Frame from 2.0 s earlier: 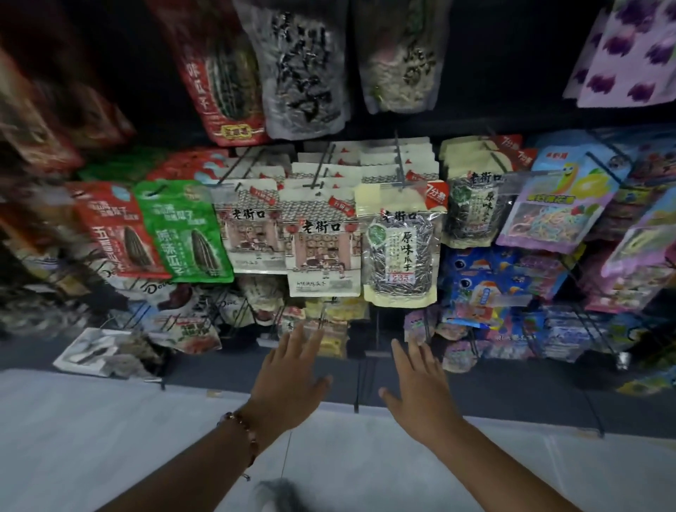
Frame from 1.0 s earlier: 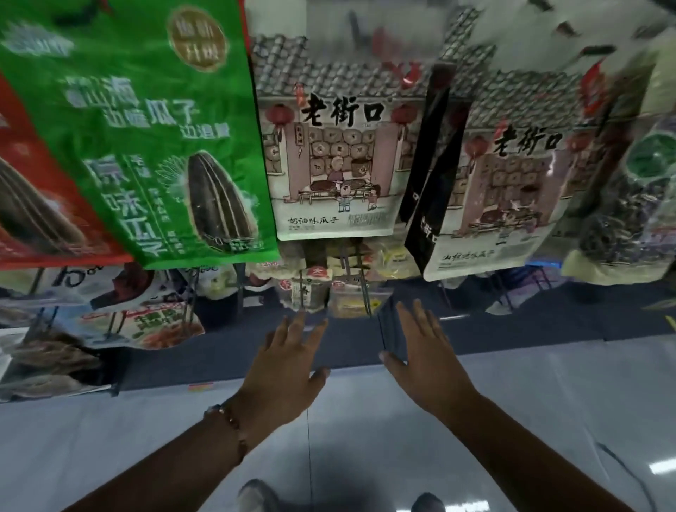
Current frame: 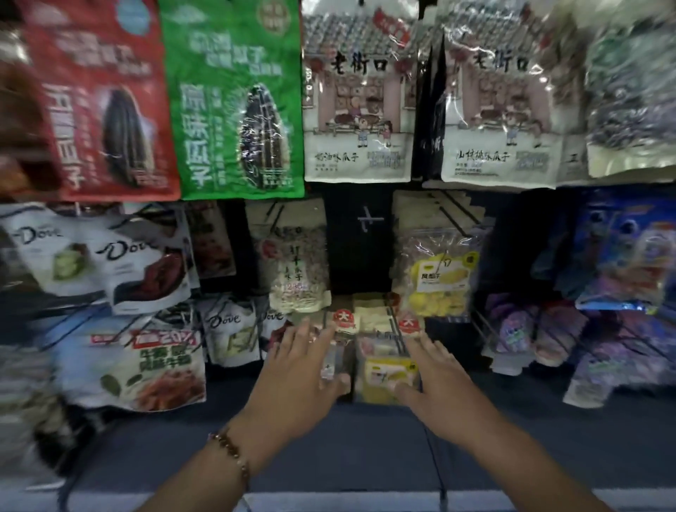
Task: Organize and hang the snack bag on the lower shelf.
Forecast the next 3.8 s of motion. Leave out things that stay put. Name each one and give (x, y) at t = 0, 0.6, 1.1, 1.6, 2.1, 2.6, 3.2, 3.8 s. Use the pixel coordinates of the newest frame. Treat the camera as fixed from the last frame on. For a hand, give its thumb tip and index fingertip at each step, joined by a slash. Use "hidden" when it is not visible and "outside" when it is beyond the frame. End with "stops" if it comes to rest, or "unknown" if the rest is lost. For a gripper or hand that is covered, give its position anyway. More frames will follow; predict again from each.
cream bag of pale sunflower seeds: (290, 255) (290, 255) (287, 254) (286, 261) (268, 298) (302, 324) (357, 354) (356, 349)
left hand: (347, 367)/(333, 313) (270, 356)/(248, 309) (271, 330)/(250, 302) (260, 323)/(244, 298) (248, 305)/(232, 288) (302, 353)/(286, 323) (359, 361)/(347, 368) (363, 342)/(354, 348)
right hand: (393, 372)/(406, 322) (334, 365)/(349, 311) (293, 279)/(321, 266) (293, 287)/(302, 286) (287, 306)/(292, 310) (334, 344)/(342, 319) (408, 361)/(410, 347) (445, 271)/(473, 272)

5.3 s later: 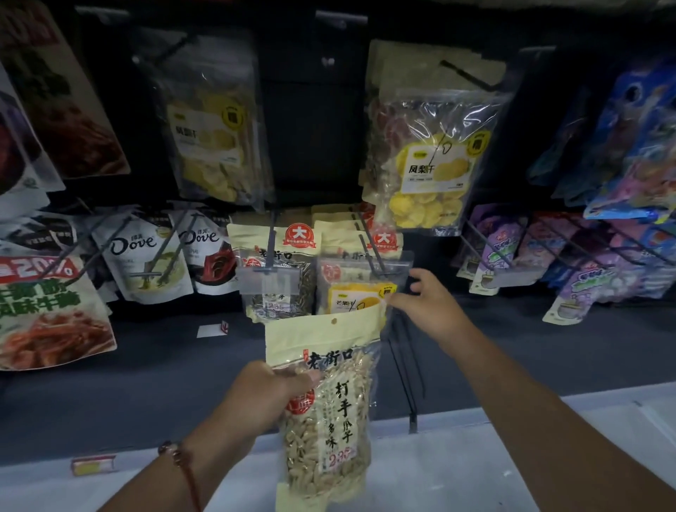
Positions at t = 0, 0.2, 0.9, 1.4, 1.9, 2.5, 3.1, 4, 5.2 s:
cream bag of pale sunflower seeds: (325, 406) (307, 411) (273, 406) (275, 401) (272, 395) (294, 390) (301, 402) (362, 356) (361, 325)
clear bag of dried mango: (359, 293) (357, 295) (358, 297) (356, 289) (358, 293) (361, 295) (387, 326) (518, 350) (510, 347)
left hand: (321, 375)/(308, 391) (306, 379)/(293, 397) (266, 374)/(256, 388) (265, 373)/(246, 384) (265, 361)/(257, 377) (287, 359)/(282, 374) (304, 376)/(287, 377) (369, 322)/(353, 326) (359, 296)/(348, 301)
right hand: (382, 288)/(406, 265) (376, 271)/(418, 244) (355, 311)/(373, 300) (316, 319)/(333, 302) (339, 301)/(361, 286) (391, 273)/(400, 268) (416, 288)/(408, 285) (558, 289)/(554, 291) (548, 295)/(544, 297)

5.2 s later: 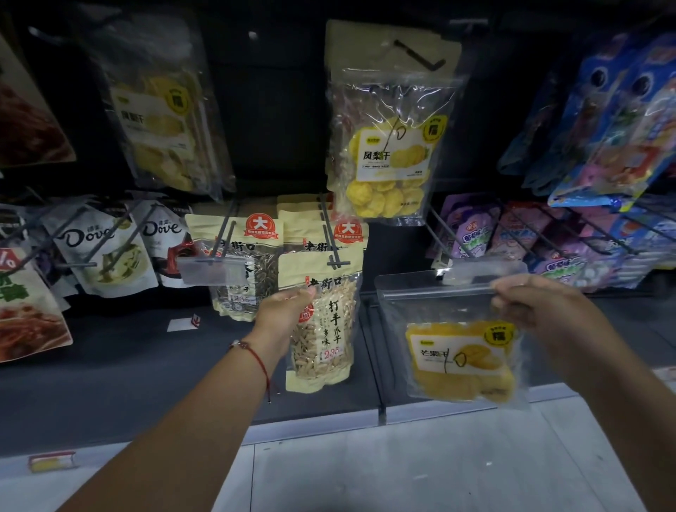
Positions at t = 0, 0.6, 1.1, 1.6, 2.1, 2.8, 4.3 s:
cream bag of pale sunflower seeds: (321, 317) (326, 296) (315, 298) stops
clear bag of dried mango: (456, 338) (434, 324) (379, 357) (238, 401) (122, 353) (84, 182) (110, 169)
left hand: (318, 288)/(308, 293) (304, 290)/(276, 272) (271, 333)/(261, 288) (185, 369)/(176, 377) (93, 280)/(95, 290) outside (109, 247)/outside
right hand: (497, 284)/(493, 286) (476, 276)/(467, 274) (409, 295)/(397, 297) (271, 320)/(259, 322) (172, 268)/(169, 268) (60, 31)/(72, 31) (149, 218)/(178, 187)

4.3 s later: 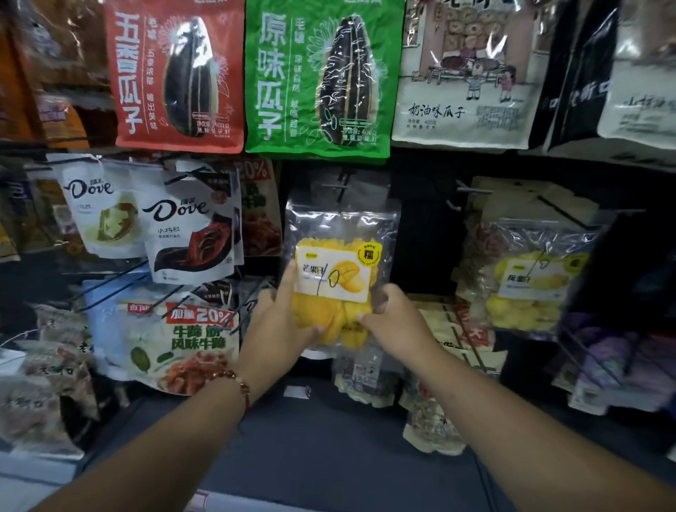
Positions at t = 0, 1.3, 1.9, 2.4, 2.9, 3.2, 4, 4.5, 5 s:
clear bag of dried mango: (336, 274) (353, 255) stops
cream bag of dark sunflower seeds: (367, 372) (367, 372) (375, 359) (369, 358) (374, 391) (380, 428) (449, 451) (484, 375) (480, 363)
left hand: (326, 327)/(288, 257) (363, 432)/(348, 372) (354, 400)/(343, 353) (346, 395)/(339, 352) (350, 409)/(341, 360) (349, 432)/(339, 377) (411, 471)/(395, 454) (490, 416)/(465, 397) (478, 381)/(455, 372)
right hand: (358, 311)/(372, 290) (429, 438)/(425, 386) (384, 387)/(386, 365) (408, 347)/(401, 354) (401, 375)/(400, 368) (412, 401)/(410, 395) (494, 383)/(490, 387) (599, 337)/(582, 333) (543, 279)/(571, 286)

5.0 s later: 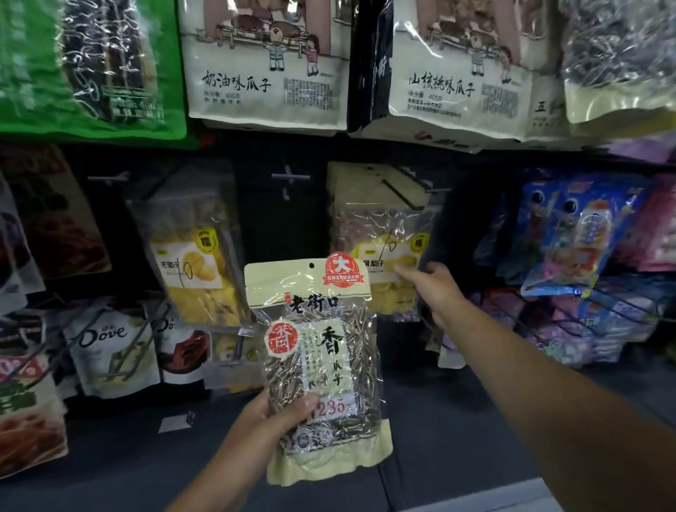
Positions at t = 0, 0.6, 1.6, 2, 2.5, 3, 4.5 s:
cream bag of dark sunflower seeds: (319, 367) (292, 378) (385, 312) (421, 311) (417, 307) (403, 289) (384, 247)
clear bag of dried pineapple: (389, 262) (426, 307) (532, 384) (557, 372) (557, 374) (555, 384) outside
left hand: (321, 386)/(308, 376) (294, 394)/(284, 386) (383, 348)/(366, 333) (428, 330)/(397, 316) (436, 324)/(395, 319) (422, 299)/(377, 299) (227, 485)/(226, 505)
right hand: (393, 262)/(421, 263) (440, 301)/(440, 299) (599, 423)/(524, 370) (613, 395)/(541, 366) (600, 394)/(557, 375) (602, 397)/(558, 377) (308, 469)/(304, 476)

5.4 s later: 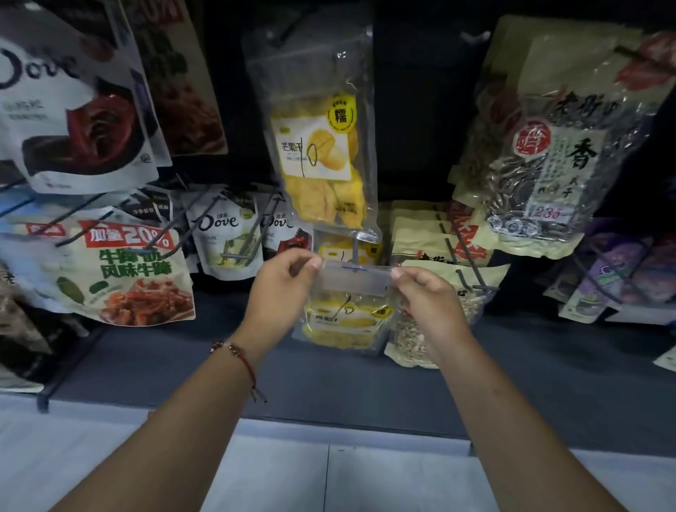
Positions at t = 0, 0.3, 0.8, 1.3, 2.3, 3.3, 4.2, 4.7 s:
clear bag of dried pineapple: (349, 306) (351, 303) (349, 283) (310, 334) stops
beef tendon snack bag with red 20% banner: (116, 269) (116, 269) (116, 269) (116, 269) (116, 269) (104, 273) (76, 418) (1, 364)
left hand: (315, 259)/(324, 261) (316, 256)/(325, 258) (317, 255)/(301, 229) (283, 353)/(265, 296) outside outside outside outside
right hand: (393, 271)/(389, 272) (393, 261)/(389, 259) (391, 262)/(396, 246) (398, 347)/(430, 300) (45, 463)/(84, 362) (113, 243)/(121, 238) (10, 339)/(20, 339) outside

